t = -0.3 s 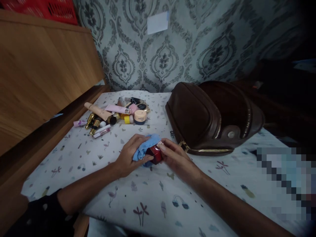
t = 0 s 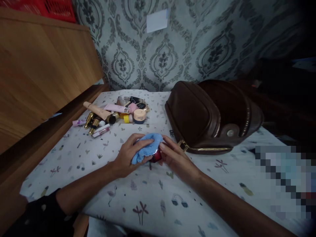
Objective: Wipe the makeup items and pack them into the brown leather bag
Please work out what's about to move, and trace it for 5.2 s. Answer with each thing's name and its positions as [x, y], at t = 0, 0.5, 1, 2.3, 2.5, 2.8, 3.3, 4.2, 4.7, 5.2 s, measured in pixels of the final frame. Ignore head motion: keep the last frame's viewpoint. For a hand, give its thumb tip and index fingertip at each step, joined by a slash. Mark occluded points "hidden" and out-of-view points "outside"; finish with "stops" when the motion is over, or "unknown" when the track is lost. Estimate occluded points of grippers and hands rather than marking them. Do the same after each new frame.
blue cleaning cloth: [147, 146] [144, 142] [147, 146] [145, 142] [145, 142] [146, 141] [142, 141] [139, 150] [151, 134] [151, 134]
red jar with metallic lid: [157, 154] [154, 148] [158, 152] [154, 149] [153, 148] [156, 147] [155, 141] [161, 142] [161, 161] [273, 81]
left hand: [152, 158]/[154, 140] [154, 158]/[152, 138] [154, 164]/[156, 141] [151, 158]/[153, 135] [148, 152]/[151, 135] [145, 150]/[154, 138] [149, 142]/[151, 136] [147, 152]/[144, 137] [219, 117]/[228, 90] [206, 119]/[212, 100]
right hand: [159, 143]/[154, 140] [158, 144]/[156, 141] [158, 142]/[155, 149] [158, 143]/[154, 143] [154, 148]/[152, 143] [158, 142]/[157, 144] [159, 145]/[156, 140] [167, 142]/[163, 137] [166, 162]/[161, 155] outside/[259, 77]

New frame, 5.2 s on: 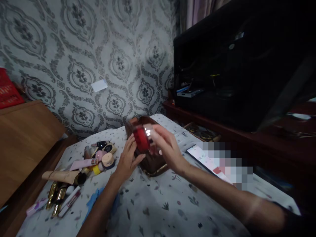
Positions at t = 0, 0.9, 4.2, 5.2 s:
blue cleaning cloth: [96, 201] [96, 201] [111, 202] [95, 197]
round beige and navy jar: [108, 161] [108, 161] [108, 160] [111, 183]
right hand: [147, 133]/[143, 132] [133, 131]/[135, 128] [104, 169]/[107, 157] [105, 175]/[104, 180]

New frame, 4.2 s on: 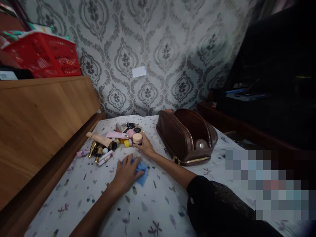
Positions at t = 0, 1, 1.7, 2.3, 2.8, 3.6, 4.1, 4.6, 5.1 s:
blue cleaning cloth: [141, 171] [135, 161] [138, 164] [130, 163] [132, 164] [140, 164] [135, 160] [137, 144] [133, 137]
round beige and navy jar: [138, 140] [143, 157] [143, 156] [136, 153] [141, 153] [144, 156] [147, 156] [143, 151] [142, 152]
small pink jar: [130, 133] [130, 133] [130, 133] [130, 133] [130, 133] [130, 133] [130, 133] [130, 133] [136, 138]
left hand: [141, 170]/[140, 159] [135, 148]/[140, 148] [142, 160]/[137, 148] [136, 157]/[132, 149] [136, 153]/[135, 148] [144, 165]/[138, 150] [135, 160]/[142, 154] [136, 139]/[135, 143] [133, 137]/[133, 130]
right hand: [134, 145]/[138, 136] [140, 148]/[138, 153] [146, 150]/[140, 159] [140, 150]/[138, 156] [139, 154]/[139, 153] [146, 146]/[143, 155] [145, 151]/[144, 149] [143, 159]/[142, 145] [142, 160]/[143, 145]

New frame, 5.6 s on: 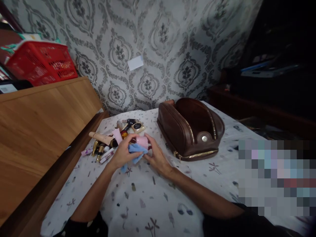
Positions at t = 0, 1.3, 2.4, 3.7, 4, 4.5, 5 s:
blue cleaning cloth: [136, 152] [130, 162] [136, 155] [137, 155] [135, 158] [131, 178] [128, 166]
small pink jar: [142, 142] [143, 152] [146, 155] [146, 151] [143, 154] [143, 149] [140, 156]
left hand: [141, 151]/[138, 136] [133, 147]/[137, 145] [142, 159]/[143, 147] [145, 159]/[143, 143] [151, 163]/[141, 146] [147, 157]/[146, 155] [133, 150]/[133, 156]
right hand: [141, 152]/[144, 134] [142, 155]/[141, 149] [137, 166]/[141, 149] [143, 152]/[144, 148] [142, 156]/[141, 148] [141, 158]/[144, 142] [139, 164]/[141, 148]

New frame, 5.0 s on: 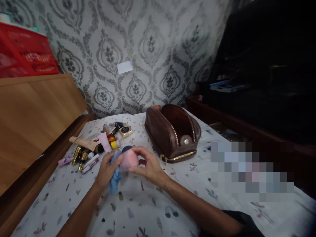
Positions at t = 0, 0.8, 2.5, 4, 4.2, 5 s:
blue cleaning cloth: [116, 172] hidden hidden hidden hidden [125, 156]
small pink jar: [129, 161] [173, 110] [161, 125] hidden hidden hidden
left hand: [122, 154]/[121, 161] [167, 135]/[180, 129] [165, 139]/[178, 130] unknown
right hand: [128, 169]/[130, 152] [172, 112]/[174, 105] [158, 124]/[160, 122] [140, 158]/[134, 157] [139, 157]/[133, 153] [137, 160]/[135, 155]

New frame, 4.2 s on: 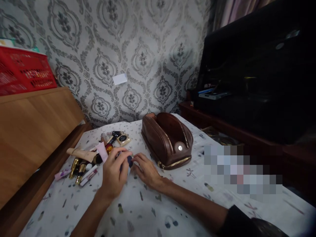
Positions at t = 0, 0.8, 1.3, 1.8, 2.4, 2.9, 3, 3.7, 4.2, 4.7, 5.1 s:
blue cleaning cloth: hidden [123, 167] [116, 182] [117, 182] hidden hidden hidden [112, 178] [118, 183] [119, 181] [116, 183]
round beige and navy jar: [129, 161] [127, 166] [127, 167] [129, 167] [124, 163] [125, 164] [124, 164] [117, 164] [121, 165] [126, 165] [125, 166]
square gold and black compact: [123, 140] [123, 140] [123, 140] [123, 140] [123, 140] [124, 139] [125, 140] [128, 164] [129, 162] [136, 155] [137, 159]
left hand: [123, 159]/[131, 154] [125, 159]/[125, 157] [120, 158]/[123, 159] [119, 159]/[124, 158] [129, 163]/[126, 158] [129, 165]/[127, 158] [129, 165]/[126, 159] [111, 153]/[115, 154] [124, 162]/[124, 153] [122, 158]/[123, 154] [121, 157]/[123, 155]
right hand: [136, 167]/[130, 163] [135, 170]/[132, 165] [135, 173]/[131, 164] [130, 174]/[129, 162] [122, 146]/[126, 137] [121, 145]/[126, 136] [122, 144]/[128, 136] [129, 176]/[129, 154] [130, 178]/[131, 153] [135, 164]/[137, 150] [138, 168]/[136, 154]

